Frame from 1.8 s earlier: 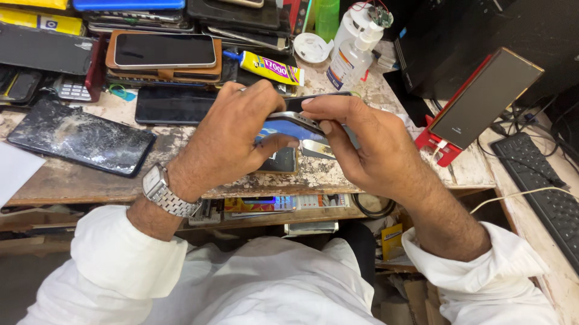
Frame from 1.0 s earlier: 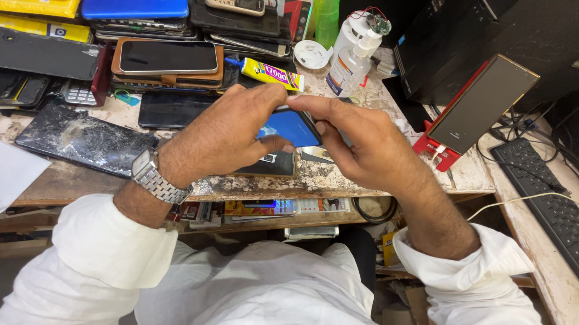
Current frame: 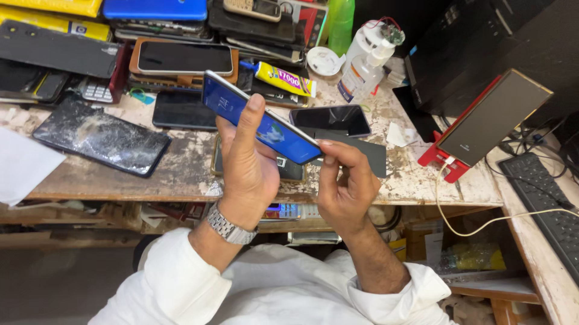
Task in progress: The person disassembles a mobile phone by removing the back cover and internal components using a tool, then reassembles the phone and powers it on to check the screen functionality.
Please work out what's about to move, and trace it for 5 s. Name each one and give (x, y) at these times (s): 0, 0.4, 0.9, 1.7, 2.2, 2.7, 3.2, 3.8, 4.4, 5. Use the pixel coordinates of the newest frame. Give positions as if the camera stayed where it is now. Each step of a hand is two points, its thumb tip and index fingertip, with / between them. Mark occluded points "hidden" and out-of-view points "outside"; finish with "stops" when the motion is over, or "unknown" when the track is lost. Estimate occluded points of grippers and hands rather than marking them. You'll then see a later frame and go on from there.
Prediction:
smartphone with blue screen: (262, 122) (258, 125) (263, 128) (275, 132) (282, 133) (283, 127) (292, 126) (304, 125) (265, 122) (260, 125)
silver phone inner frame cover: (265, 112) (264, 117) (273, 117) (288, 110) (302, 114) (293, 94) (299, 100) (283, 106) (269, 111) (265, 116)
left hand: (255, 105)/(243, 91) (256, 111)/(236, 96) (276, 118)/(253, 103) (291, 124)/(269, 102) (305, 144)/(279, 94) (309, 148)/(271, 98) (305, 147)/(281, 93) (305, 148)/(304, 89) (253, 100)/(240, 87) (251, 106)/(231, 91)
right hand: (329, 152)/(330, 143) (317, 160)/(331, 155) (311, 159)/(314, 136) (306, 136)/(309, 102) (311, 109)/(305, 74) (321, 97)/(329, 78) (321, 114)/(296, 81) (329, 119)/(306, 96) (326, 152)/(322, 143) (318, 155)/(325, 144)

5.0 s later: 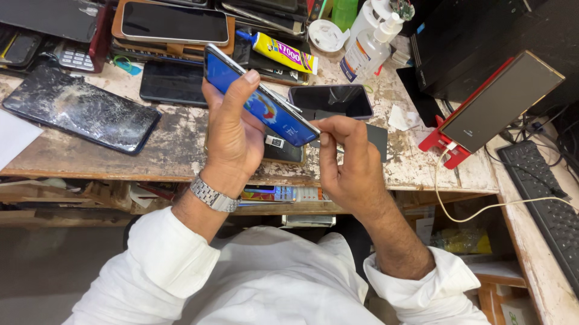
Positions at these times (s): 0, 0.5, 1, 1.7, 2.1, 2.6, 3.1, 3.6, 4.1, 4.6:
smartphone with blue screen: (260, 101) (254, 101) (234, 109) (218, 122) (213, 125) (208, 125) (210, 127) (218, 132) (230, 135) (224, 130)
silver phone inner frame cover: (266, 91) (260, 89) (257, 90) (252, 88) (254, 90) (250, 87) (236, 99) (248, 107) (235, 97) (247, 93)
left hand: (251, 80)/(228, 63) (246, 80)/(223, 54) (206, 87)/(237, 56) (172, 94)/(197, 60) (166, 98)/(195, 62) (159, 99)/(198, 63) (175, 95)/(185, 66) (201, 96)/(187, 71) (224, 102)/(199, 71) (211, 92)/(191, 63)
right hand: (322, 136)/(330, 124) (318, 141)/(317, 130) (301, 145)/(302, 133) (306, 135)/(313, 119) (308, 131)/(316, 115) (308, 131)/(316, 115) (279, 152)/(278, 143) (261, 146)/(253, 135) (264, 138)/(250, 131) (323, 102)/(310, 121)

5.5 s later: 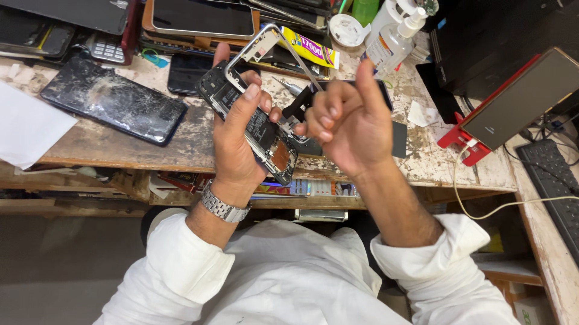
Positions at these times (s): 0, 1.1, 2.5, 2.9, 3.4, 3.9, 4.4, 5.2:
smartphone with blue screen: (252, 125) (243, 131) (294, 154) (285, 151) (282, 140) (283, 139) (303, 114) (298, 116)
silver phone inner frame cover: (279, 81) (313, 91) (266, 92) stops
left hand: (251, 92)/(222, 48) (193, 94)/(227, 65) (239, 134)/(307, 143) (259, 143)/(305, 145) (307, 177)/(270, 106) (308, 176)/(261, 101) (326, 158)/(278, 78) (323, 156)/(274, 81)
right hand: (373, 66)/(342, 122) (349, 96)/(348, 89) (322, 128)/(318, 98) (321, 122)/(318, 97) (307, 153)/(297, 149) (308, 150)/(301, 150) (326, 128)/(319, 133) (322, 127)/(316, 130)

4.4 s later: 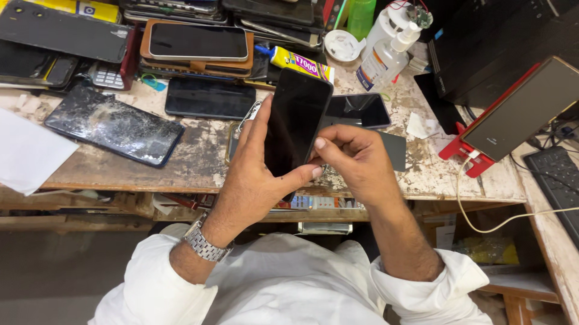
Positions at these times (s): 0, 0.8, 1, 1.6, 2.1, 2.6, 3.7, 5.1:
smartphone with blue screen: (294, 129) (290, 130) (291, 129) (292, 136) (271, 135) (262, 125) (268, 126) (264, 134)
left hand: (318, 174)/(268, 95) (315, 171)/(264, 97) (315, 171)/(263, 96) (312, 170)/(264, 105) (232, 135)/(274, 126) (216, 132)/(271, 115) (223, 130)/(272, 112) (218, 124)/(281, 130)
right hand: (319, 142)/(312, 147) (315, 141)/(309, 144) (316, 141)/(308, 145) (317, 140)/(311, 140) (310, 156)/(309, 132) (329, 166)/(326, 114) (314, 174)/(317, 122) (329, 130)/(323, 101)

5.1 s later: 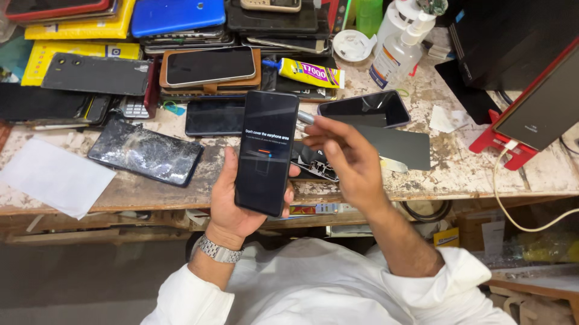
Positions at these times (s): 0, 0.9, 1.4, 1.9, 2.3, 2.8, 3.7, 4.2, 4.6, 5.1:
smartphone with blue screen: (266, 153) (269, 155) (277, 154) (283, 138) (283, 140) (279, 137) (275, 135) (273, 136) (271, 135) (275, 132)
left hand: (223, 147)/(282, 148) (228, 147)/(286, 152) (233, 148)/(293, 148) (236, 146)/(285, 130) (238, 147)/(285, 128) (239, 148)/(280, 125) (235, 146)/(277, 124) (233, 148)/(282, 126) (231, 147)/(277, 124) (238, 141)/(280, 121)
right hand: (325, 145)/(319, 116) (307, 131)/(301, 135) (316, 129)/(312, 132) (294, 216)/(288, 178) (329, 175)/(335, 115) (303, 215)/(295, 168) (323, 197)/(318, 158) (328, 196)/(321, 155) (327, 195)/(321, 155) (334, 193)/(327, 151)

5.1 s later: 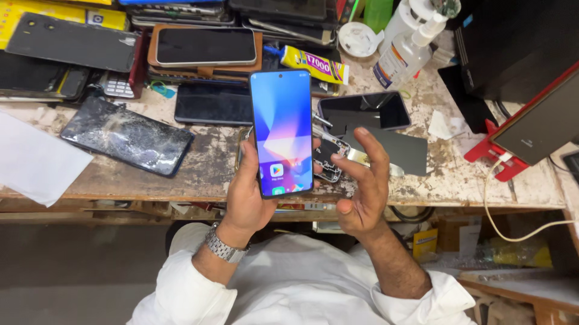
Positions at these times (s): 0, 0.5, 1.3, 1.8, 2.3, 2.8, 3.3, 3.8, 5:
right hand: (343, 206)/(335, 158) (343, 207)/(337, 159) (316, 219)/(315, 158) (291, 230)/(292, 172) (309, 222)/(310, 161) (299, 223)/(300, 166) (306, 217)/(310, 165) (304, 223)/(309, 164) (305, 227)/(309, 162)

